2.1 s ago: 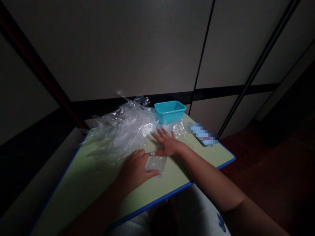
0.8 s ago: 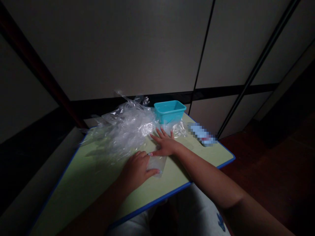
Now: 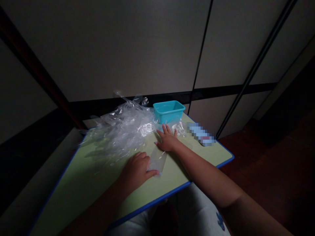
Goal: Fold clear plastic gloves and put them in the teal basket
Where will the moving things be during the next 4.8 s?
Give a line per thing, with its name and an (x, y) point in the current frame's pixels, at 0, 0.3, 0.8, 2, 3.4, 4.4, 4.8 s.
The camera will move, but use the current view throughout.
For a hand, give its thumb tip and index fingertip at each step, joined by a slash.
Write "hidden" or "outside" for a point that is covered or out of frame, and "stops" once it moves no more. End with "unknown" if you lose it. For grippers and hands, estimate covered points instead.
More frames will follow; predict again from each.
left hand: (156, 173)/(148, 171) (150, 161)/(144, 164) (146, 168)/(140, 167) (148, 188)/(153, 180) (150, 185)/(159, 170) (152, 196)/(162, 178) (150, 188)/(160, 179)
right hand: (155, 144)/(157, 130) (158, 138)/(159, 126) (157, 159)/(153, 134) (160, 157)/(155, 133) (160, 157)/(155, 134) (159, 157)/(155, 134) (156, 156)/(154, 133)

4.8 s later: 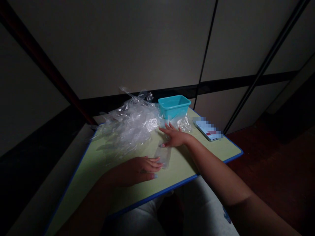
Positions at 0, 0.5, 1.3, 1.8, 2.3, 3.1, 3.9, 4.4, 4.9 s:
clear plastic glove: (163, 153) (158, 157) (156, 156) (156, 158) (156, 158) (154, 158) (154, 158) (153, 158) (150, 156)
left hand: (156, 179)/(166, 171) (148, 166)/(155, 168) (146, 159)/(146, 158) (148, 165)/(146, 159) (149, 163)/(142, 157) (149, 160)/(141, 158) (149, 160)/(144, 161) (147, 152)/(141, 160) (147, 150)/(142, 154)
right hand: (162, 149)/(159, 128) (155, 149)/(149, 139) (155, 151)/(149, 140) (157, 145)/(153, 134) (152, 146)/(152, 131) unknown

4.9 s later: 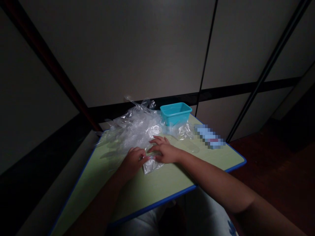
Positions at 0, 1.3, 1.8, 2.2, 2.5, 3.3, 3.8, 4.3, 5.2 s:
clear plastic glove: (152, 163) (152, 162) (153, 160) (150, 162) (148, 161) (146, 160) stops
left hand: (149, 157)/(144, 161) (148, 158)/(142, 161) (144, 157)/(139, 162) (143, 158)/(138, 163) (142, 157)/(138, 162) (142, 155)/(136, 161) (141, 154)/(136, 160) (145, 156)/(139, 162) unknown
right hand: (155, 159)/(148, 153) (153, 156)/(152, 155) (157, 148)/(157, 148) (156, 161)/(153, 157) (154, 164)/(147, 155) (158, 163)/(152, 164) (155, 165)/(154, 167) (156, 166)/(154, 167) (155, 168)/(150, 168)

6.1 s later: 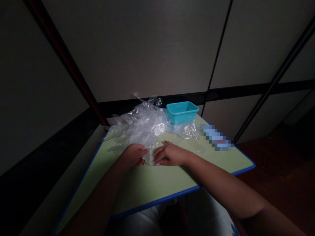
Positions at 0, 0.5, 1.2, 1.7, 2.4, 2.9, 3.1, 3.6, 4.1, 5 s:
clear plastic glove: (150, 157) (151, 158) (152, 157) (152, 159) (153, 159) (154, 159) (156, 159) (157, 155) stops
left hand: (151, 150)/(144, 157) (154, 151)/(148, 157) (157, 150)/(151, 155) (160, 149)/(154, 155) (159, 149)/(155, 155) (159, 149)/(155, 155) (159, 150)/(154, 156) (160, 150)/(154, 156) (160, 150)/(155, 157) (160, 165)/(159, 152)
right hand: (159, 166)/(154, 165) (158, 166)/(154, 165) (157, 168)/(152, 166) (158, 168)/(152, 166) (159, 166)/(152, 165) (161, 161)/(155, 163) (161, 158)/(157, 159) (159, 147)/(155, 145) (162, 151)/(160, 152) (161, 155)/(163, 154)

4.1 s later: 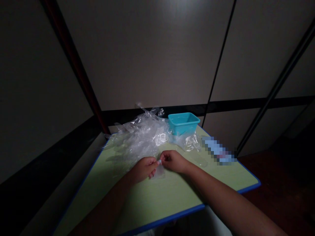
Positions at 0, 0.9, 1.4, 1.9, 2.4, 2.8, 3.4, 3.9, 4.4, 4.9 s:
left hand: (161, 162)/(155, 169) (161, 178)/(160, 164) (157, 175)/(155, 166) (153, 177)/(152, 165) (154, 180)/(152, 163) (155, 173)/(152, 161) (155, 173)/(153, 162) (154, 167)/(153, 163) (152, 162)/(154, 163) (152, 163)/(153, 165)
right hand: (163, 163)/(161, 164) (162, 167)/(164, 166) (163, 169)/(164, 168) (163, 171)/(164, 169) (159, 160)/(157, 165) (159, 158)/(162, 161) (161, 164)/(163, 163) stops

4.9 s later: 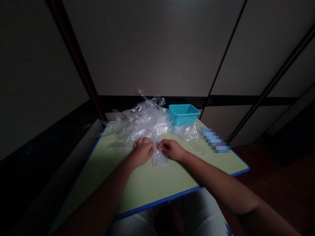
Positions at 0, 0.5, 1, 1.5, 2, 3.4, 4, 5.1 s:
left hand: (153, 150)/(154, 152) (153, 150)/(154, 152) (153, 150)/(154, 153) (153, 150)/(154, 151) (160, 158)/(161, 154) (159, 152)/(158, 150) (161, 152)/(158, 136) (154, 149)/(150, 135)
right hand: (161, 150)/(159, 150) (163, 148)/(160, 148) (166, 149)/(166, 150) (164, 163)/(165, 154) (163, 164)/(164, 153) stops

